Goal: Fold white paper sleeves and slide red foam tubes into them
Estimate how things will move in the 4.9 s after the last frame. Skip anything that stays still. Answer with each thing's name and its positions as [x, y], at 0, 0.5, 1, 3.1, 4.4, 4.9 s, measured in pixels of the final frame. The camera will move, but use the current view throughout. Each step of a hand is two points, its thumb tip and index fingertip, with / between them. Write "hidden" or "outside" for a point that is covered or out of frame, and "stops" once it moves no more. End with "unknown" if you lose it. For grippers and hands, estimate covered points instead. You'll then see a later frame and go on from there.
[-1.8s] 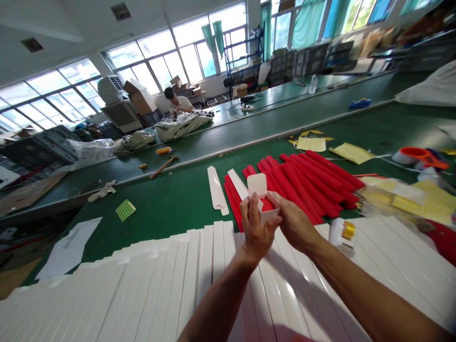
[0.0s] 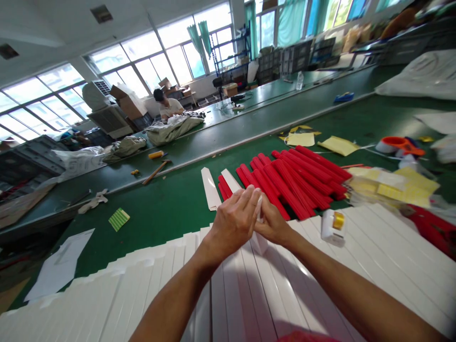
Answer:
white paper sleeve box: [259, 226] [264, 224] [277, 217] [267, 215] [267, 213] [262, 260]
white tape dispenser with yellow roll: [333, 227] [335, 224] [337, 222] [372, 221] stops
left hand: [257, 209]/[264, 193] [259, 210]/[264, 193] [265, 204]/[270, 189] [267, 198]/[269, 185] [268, 204]/[266, 184] [223, 196]/[219, 193]
right hand: [246, 219]/[248, 199] [306, 223]/[334, 209] [323, 228]/[344, 228] [341, 226]/[349, 228] [264, 208]/[274, 211] [250, 230]/[265, 243]

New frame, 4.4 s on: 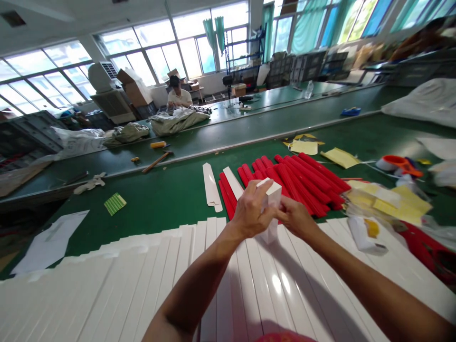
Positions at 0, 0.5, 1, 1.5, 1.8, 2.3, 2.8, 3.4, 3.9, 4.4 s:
white paper sleeve box: [271, 211] [259, 256] [234, 267] hidden hidden hidden hidden hidden hidden hidden
white paper sleeve box: [211, 186] [208, 181] [211, 187] [216, 196] [248, 198] [249, 212] [261, 202] [258, 209] [262, 210] [270, 209]
bundle of red foam tubes: hidden hidden hidden hidden hidden [281, 185] [301, 163] [353, 131] [315, 97] [305, 138]
left hand: [274, 202]/[274, 182] [225, 191]/[221, 188] unknown
right hand: [267, 206]/[276, 210] [250, 226]/[263, 240] [228, 245]/[238, 260] [242, 212]/[246, 175] [254, 214]/[255, 210] [271, 200]/[273, 193] [305, 177]/[296, 186] [274, 181]/[272, 169] [264, 193]/[263, 189] [311, 150]/[291, 120]

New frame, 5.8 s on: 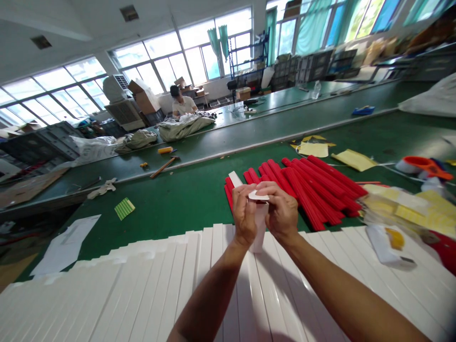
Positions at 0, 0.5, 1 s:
left hand: [253, 202]/[253, 187] [259, 204]/[263, 186] [258, 197]/[264, 188]
right hand: [266, 194]/[259, 198] [251, 217]/[258, 189] [247, 214]/[250, 195]

